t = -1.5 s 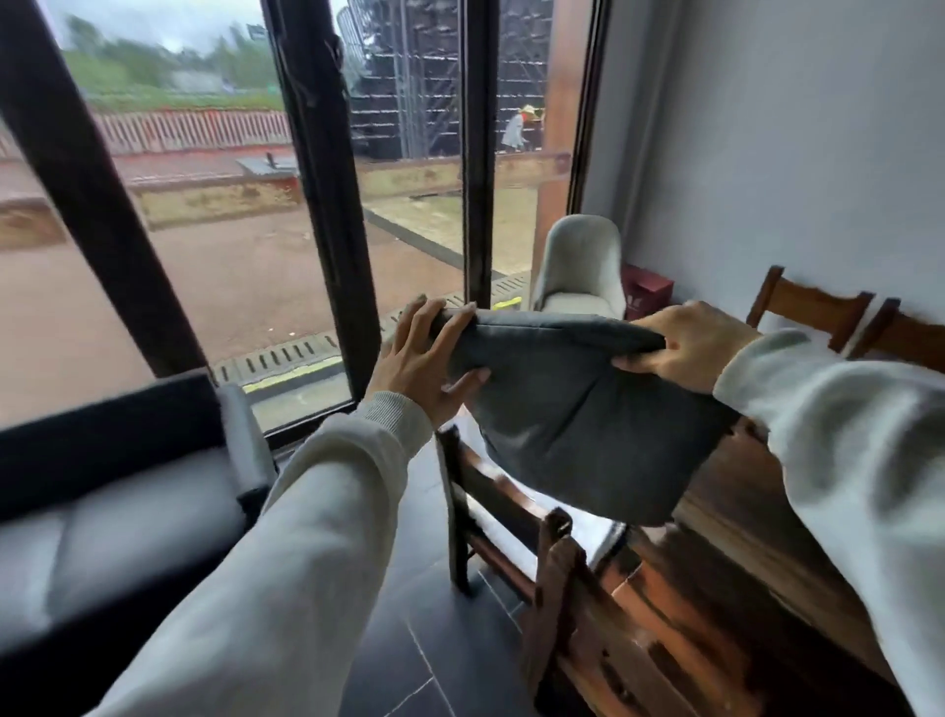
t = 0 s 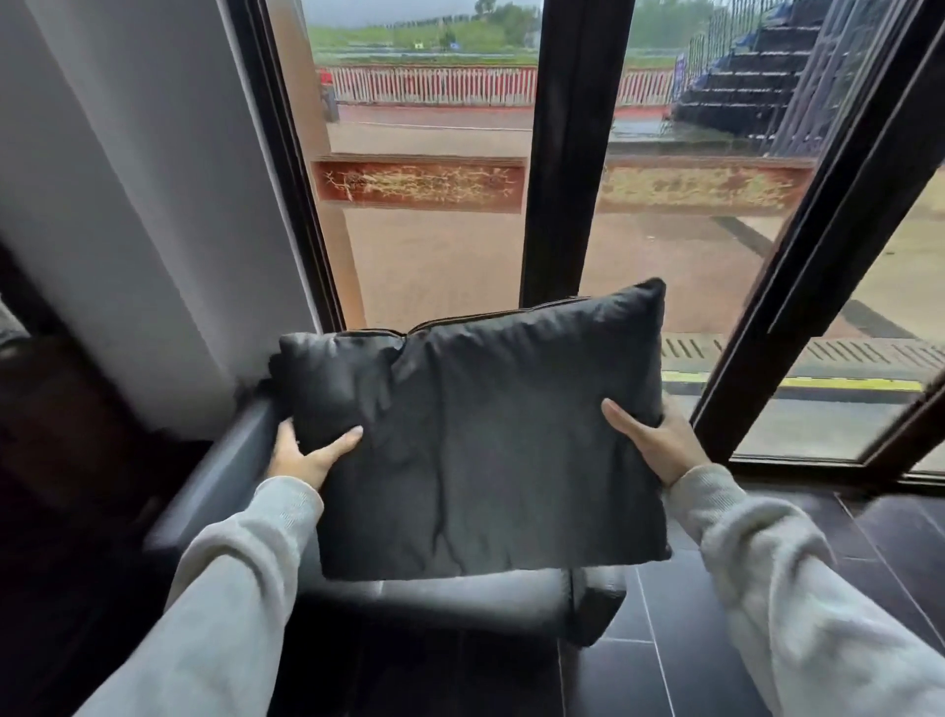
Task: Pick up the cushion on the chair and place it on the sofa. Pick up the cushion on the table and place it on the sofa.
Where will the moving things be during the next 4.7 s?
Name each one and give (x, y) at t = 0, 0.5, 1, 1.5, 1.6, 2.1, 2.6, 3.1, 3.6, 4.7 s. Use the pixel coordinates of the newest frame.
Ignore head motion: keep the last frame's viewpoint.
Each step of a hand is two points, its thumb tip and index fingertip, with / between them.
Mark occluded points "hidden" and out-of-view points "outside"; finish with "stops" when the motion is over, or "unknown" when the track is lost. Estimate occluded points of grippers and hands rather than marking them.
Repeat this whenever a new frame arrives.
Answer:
large dark grey cushion: (480, 444) (476, 409) (492, 427) (491, 434) (507, 438) stops
left hand: (354, 427)/(315, 416) (393, 341)/(366, 362) (428, 373)/(408, 377) (449, 384)/(429, 377) (457, 373)/(439, 365) (561, 318)/(552, 294) outside unknown
right hand: (597, 401)/(614, 389) (559, 352)/(578, 352) (553, 376)/(570, 380) (529, 389)/(554, 386) (524, 379)/(547, 371) (570, 313)/(601, 304) outside unknown

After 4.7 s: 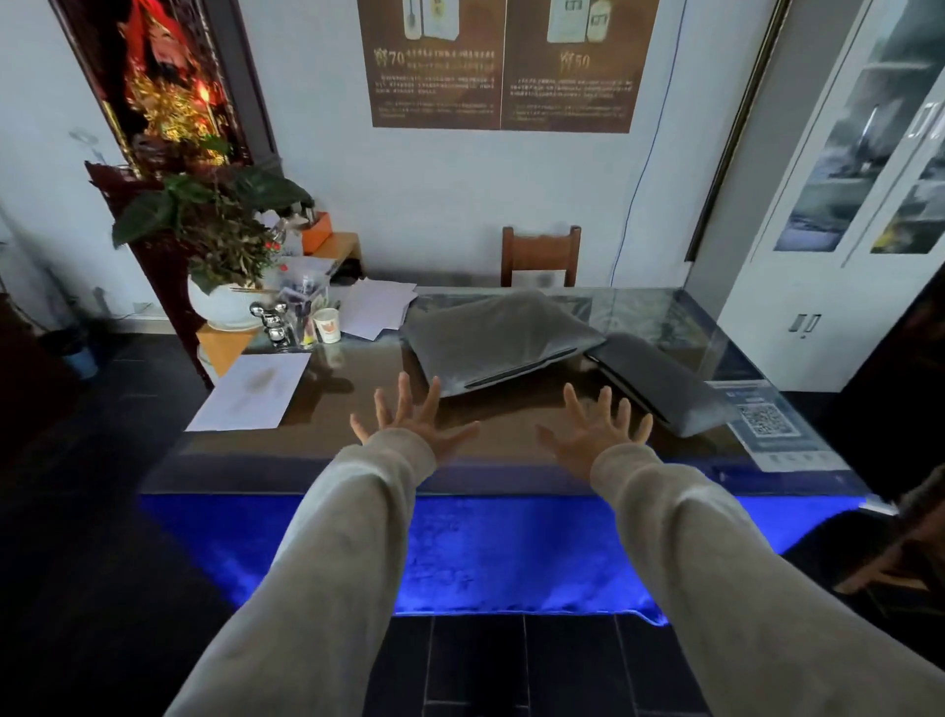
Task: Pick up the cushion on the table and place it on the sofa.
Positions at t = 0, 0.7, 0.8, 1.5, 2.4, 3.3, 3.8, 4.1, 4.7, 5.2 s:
large dark grey cushion: (495, 340) (495, 340) (495, 340) (499, 337) outside hidden hidden hidden hidden hidden
left hand: (480, 425)/(438, 379) (467, 338)/(435, 324) (456, 339)/(425, 328) (455, 320)/(405, 321) unknown
right hand: (533, 423)/(568, 385) (544, 305)/(568, 296) (540, 304)/(564, 297) (525, 297)/(550, 294) (60, 580)/(112, 562) unknown

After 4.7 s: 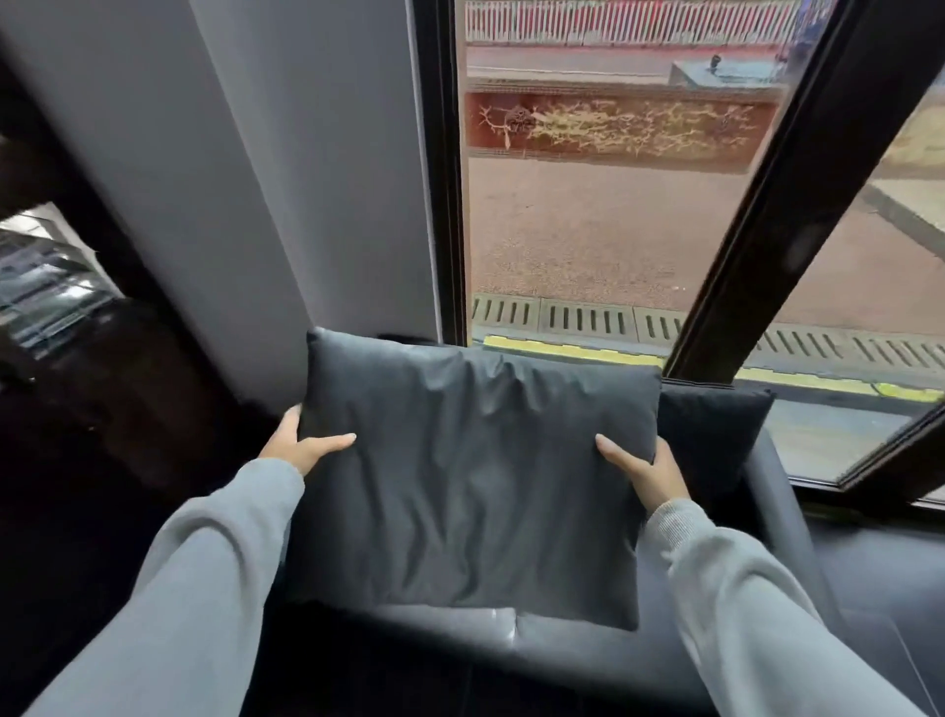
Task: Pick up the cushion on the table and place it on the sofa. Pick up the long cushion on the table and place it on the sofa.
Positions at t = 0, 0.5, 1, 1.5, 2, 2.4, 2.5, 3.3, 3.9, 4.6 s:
large dark grey cushion: (472, 480) (435, 415) (458, 405) (456, 403) (457, 402) (448, 404) stops
left hand: (352, 437)/(317, 403) (371, 395)/(357, 380) (400, 390)/(387, 368) (397, 395)/(382, 372) (396, 393)/(379, 374) (416, 393)/(398, 394) (452, 372)/(440, 366) unknown
right hand: (591, 440)/(612, 428) (499, 394)/(520, 388) (515, 401)/(536, 384) (507, 397)/(536, 385) (507, 398)/(534, 395) (520, 400)/(551, 405) (536, 390)/(573, 389) unknown

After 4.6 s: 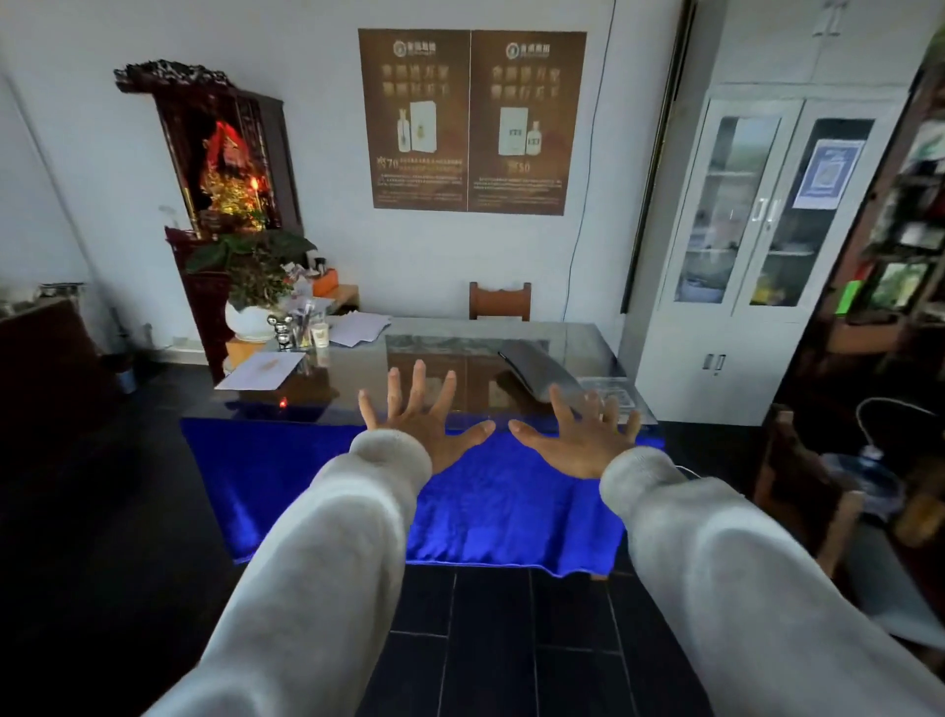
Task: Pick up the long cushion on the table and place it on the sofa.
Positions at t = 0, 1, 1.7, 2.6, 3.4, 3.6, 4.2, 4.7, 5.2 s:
long narrow grey cushion: (540, 371) (540, 371) (540, 376) (796, 542) hidden hidden hidden hidden hidden
left hand: (496, 423)/(453, 373) (528, 343)/(513, 331) (539, 337)/(519, 340) (772, 472)/(762, 473) unknown
right hand: (512, 422)/(555, 384) (536, 375)/(563, 373) (559, 379)/(587, 394) (829, 581)/(933, 653) unknown

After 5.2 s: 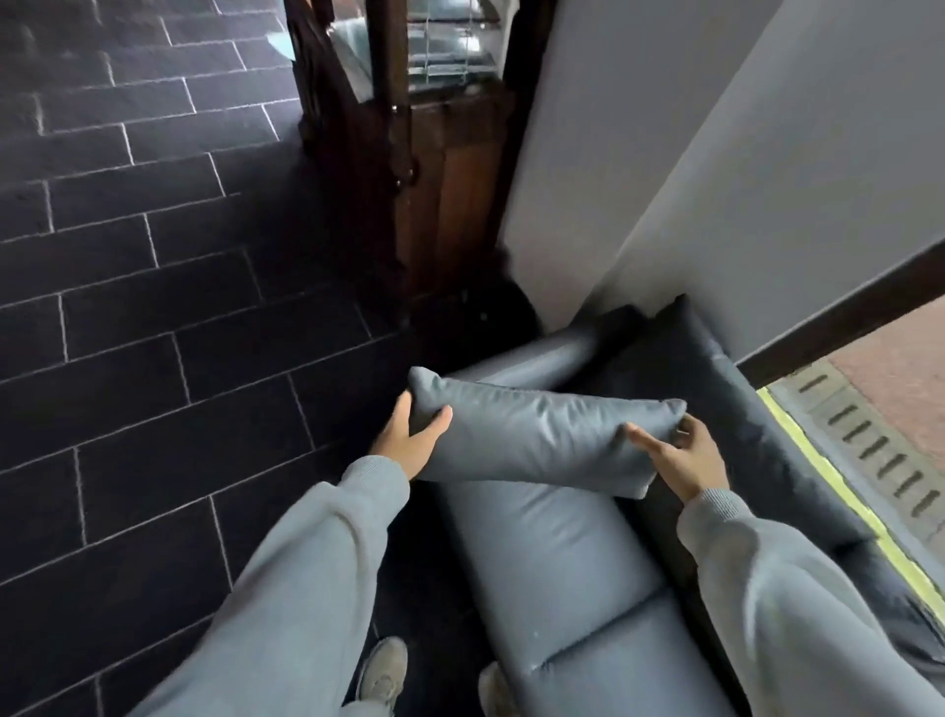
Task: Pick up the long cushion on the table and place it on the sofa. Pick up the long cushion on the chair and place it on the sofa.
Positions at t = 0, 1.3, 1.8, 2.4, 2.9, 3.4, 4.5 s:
long narrow grey cushion: (543, 438) (520, 422) (534, 408) stops
left hand: (450, 405)/(416, 385) (463, 433)/(447, 438) (418, 399)/(363, 384) unknown
right hand: (622, 424)/(657, 413) (562, 394)/(577, 389) (515, 370)/(543, 342) outside unknown

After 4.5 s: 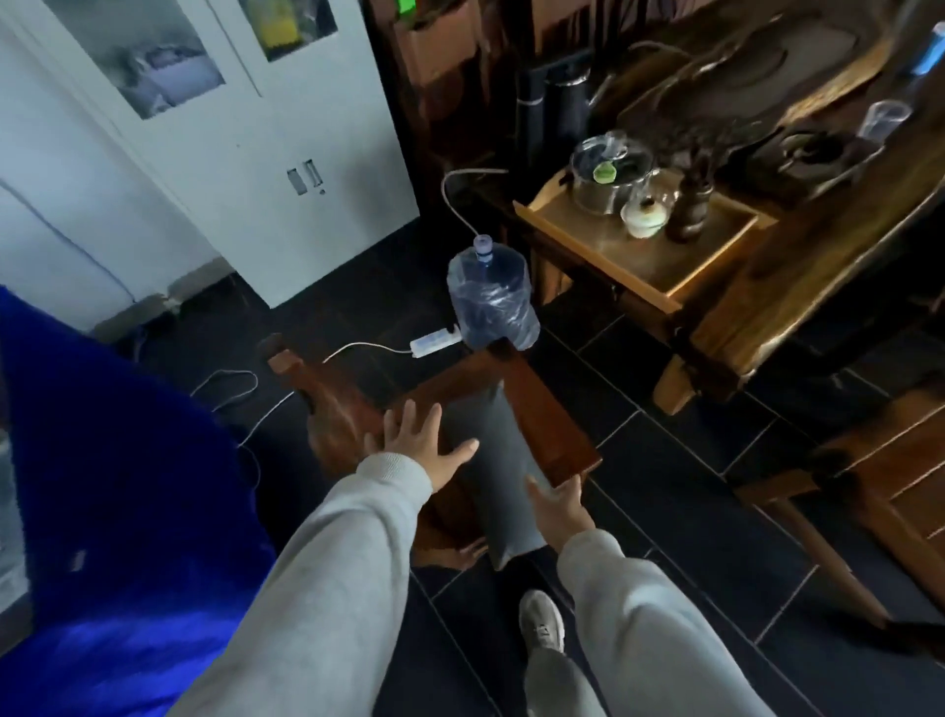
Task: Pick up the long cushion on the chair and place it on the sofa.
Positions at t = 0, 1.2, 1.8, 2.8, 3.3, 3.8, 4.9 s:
long narrow grey cushion: (499, 473) (734, 566) hidden hidden hidden hidden hidden
left hand: (475, 435)/(436, 400) (716, 463)/(678, 392) unknown
right hand: (524, 474)/(568, 477) (783, 691)/outside unknown

